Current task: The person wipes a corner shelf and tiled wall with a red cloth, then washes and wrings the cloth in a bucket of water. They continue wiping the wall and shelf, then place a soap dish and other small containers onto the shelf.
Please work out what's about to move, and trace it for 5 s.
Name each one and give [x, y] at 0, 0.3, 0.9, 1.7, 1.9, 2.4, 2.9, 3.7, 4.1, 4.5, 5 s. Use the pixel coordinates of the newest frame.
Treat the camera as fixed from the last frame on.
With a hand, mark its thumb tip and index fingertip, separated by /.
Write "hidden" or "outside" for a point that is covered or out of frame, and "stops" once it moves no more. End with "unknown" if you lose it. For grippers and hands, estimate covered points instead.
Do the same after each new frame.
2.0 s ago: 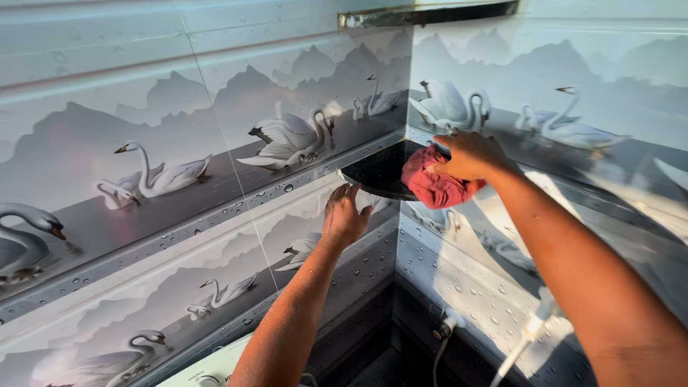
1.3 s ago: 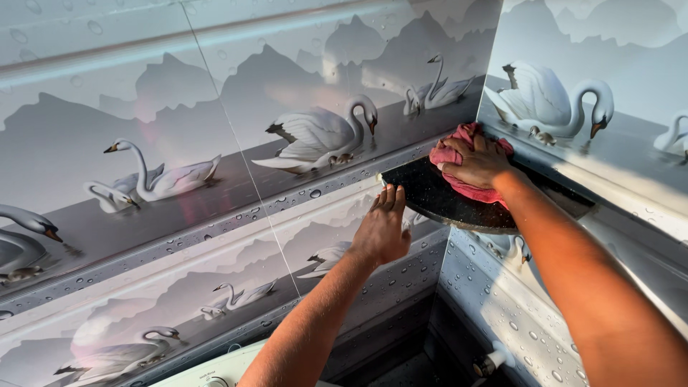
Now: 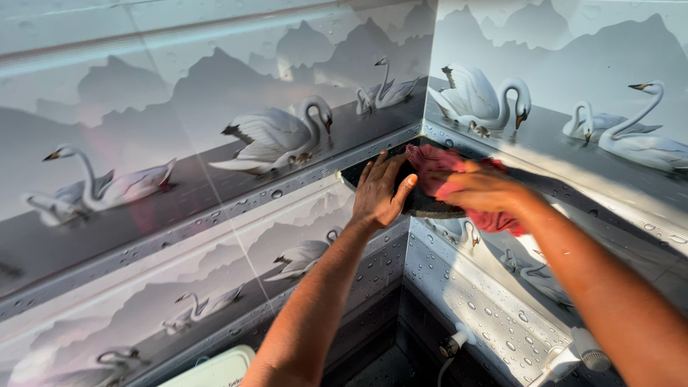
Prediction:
red cloth: [457, 183] [410, 156] [433, 154] [456, 203] [454, 214] outside outside outside outside outside [337, 29]
left hand: [416, 177]/[406, 153] [414, 169]/[389, 140] [406, 176]/[384, 150] [415, 171]/[408, 158] [417, 182]/[422, 176] [399, 15]/outside [367, 15]/outside [368, 36]/outside [399, 137]/[401, 96] [399, 162]/[387, 136] [394, 164]/[384, 139]
right hand: [450, 200]/[442, 197] [394, 176]/[386, 147] [420, 171]/[419, 144] [444, 223]/[438, 189] [438, 223]/[427, 195] outside outside outside outside outside [292, 16]/outside

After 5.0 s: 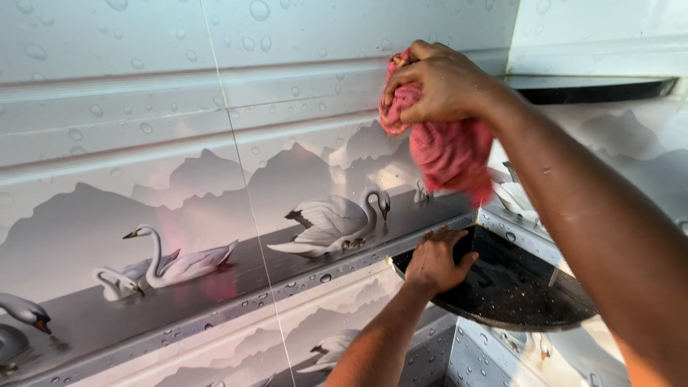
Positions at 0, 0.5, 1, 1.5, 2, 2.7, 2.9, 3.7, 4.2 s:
red cloth: [443, 140] [479, 130] [555, 163] [573, 115] [509, 111] [538, 101] [583, 112] [607, 149] [533, 286]
left hand: [474, 255]/[462, 230] [470, 253]/[461, 229] [473, 251]/[466, 231] [476, 250]/[469, 231] [474, 256]/[465, 240] [464, 256]/[458, 244] [463, 254]/[457, 244] [471, 250]/[467, 247] [463, 241]/[460, 233]
right hand: [406, 127]/[392, 99] [468, 121]/[442, 127] [555, 141]/[548, 138] [602, 62]/[597, 66] [449, 84]/[451, 65] [519, 76]/[501, 79] [557, 76]/[542, 80] [597, 151]/[629, 130] [490, 258]/[497, 245]

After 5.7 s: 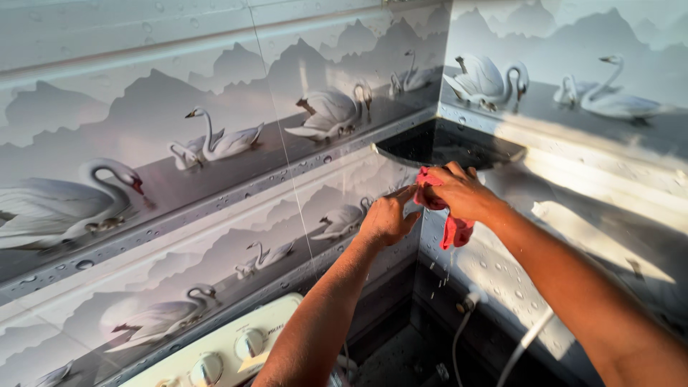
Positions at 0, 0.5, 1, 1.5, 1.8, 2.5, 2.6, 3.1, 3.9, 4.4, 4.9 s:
red cloth: [446, 210] [509, 277] outside outside outside outside outside outside outside outside outside
left hand: [419, 214]/[415, 180] [462, 273]/[458, 237] outside/[486, 363] outside outside unknown
right hand: [454, 209]/[432, 200] [523, 271]/[494, 265] outside/[548, 369] outside outside outside outside outside outside outside outside

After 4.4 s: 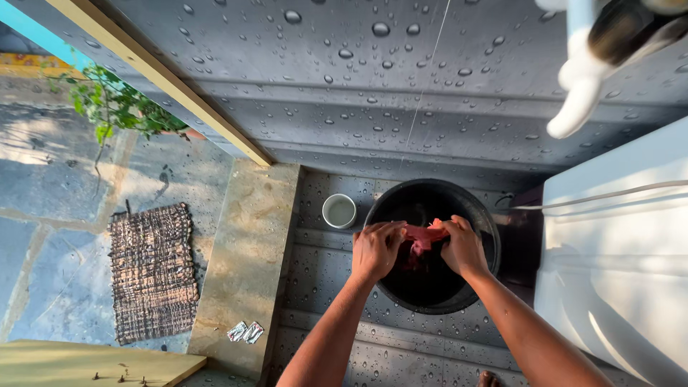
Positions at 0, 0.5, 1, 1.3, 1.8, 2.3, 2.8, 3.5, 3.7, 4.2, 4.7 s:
red cloth: [421, 239] [405, 244] [416, 238] [416, 236] [416, 257] [444, 235] [418, 219] [417, 231] [438, 248] [408, 219] [405, 256]
left hand: [402, 233]/[401, 226] [385, 238]/[376, 215] [377, 243]/[370, 221] [379, 243]/[372, 221] [374, 236]/[369, 214] [367, 237]/[369, 215] [364, 238]/[367, 214] [366, 239]/[368, 216] [367, 242]/[369, 217] stops
right hand: [447, 240]/[439, 222] [416, 277]/[414, 254] [394, 253]/[393, 243] [400, 244]/[400, 240] [403, 238]/[406, 230] [433, 213]/[436, 205] [420, 224]/[420, 221] [424, 226]/[420, 212] [410, 227]/[407, 217] [411, 222]/[408, 215] [403, 220]/[401, 217]

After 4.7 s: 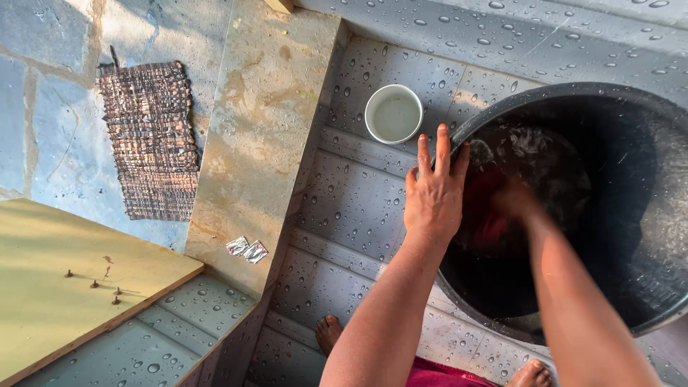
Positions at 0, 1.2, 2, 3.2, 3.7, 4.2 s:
red cloth: [489, 215] [492, 230] outside hidden hidden hidden
left hand: [450, 186]/[464, 143] [476, 201]/[472, 150] outside unknown
right hand: [505, 155]/[504, 149] [499, 221]/[517, 212] unknown

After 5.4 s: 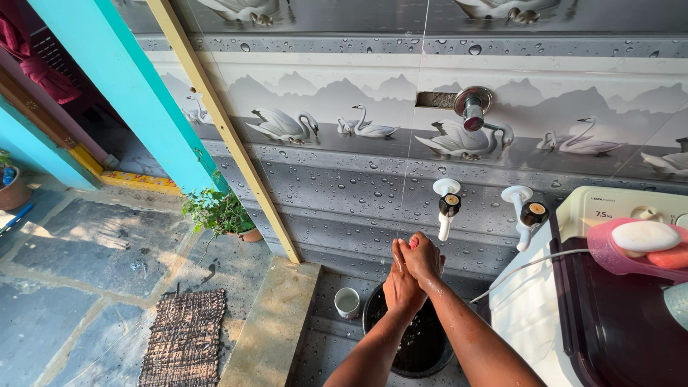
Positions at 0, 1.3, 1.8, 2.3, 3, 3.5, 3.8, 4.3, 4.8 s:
red cloth: [413, 247] [424, 285] [416, 265] [407, 243] [409, 256] hidden hidden hidden [459, 238]
left hand: [433, 270]/[389, 241] [437, 276]/[403, 258] [421, 263]/[401, 253] [419, 247]/[428, 253] [432, 282]/[409, 258] [425, 264]/[397, 256] [418, 263]/[393, 256] [410, 258]/[406, 258] [498, 255]/[463, 242]
right hand: [400, 242]/[412, 249] [403, 242]/[399, 246] [408, 239]/[408, 239] [430, 218]/[418, 192] [389, 245]/[392, 242] [400, 236]/[405, 235] [402, 234]/[408, 234] [402, 233]/[413, 232] [484, 237]/[476, 210]

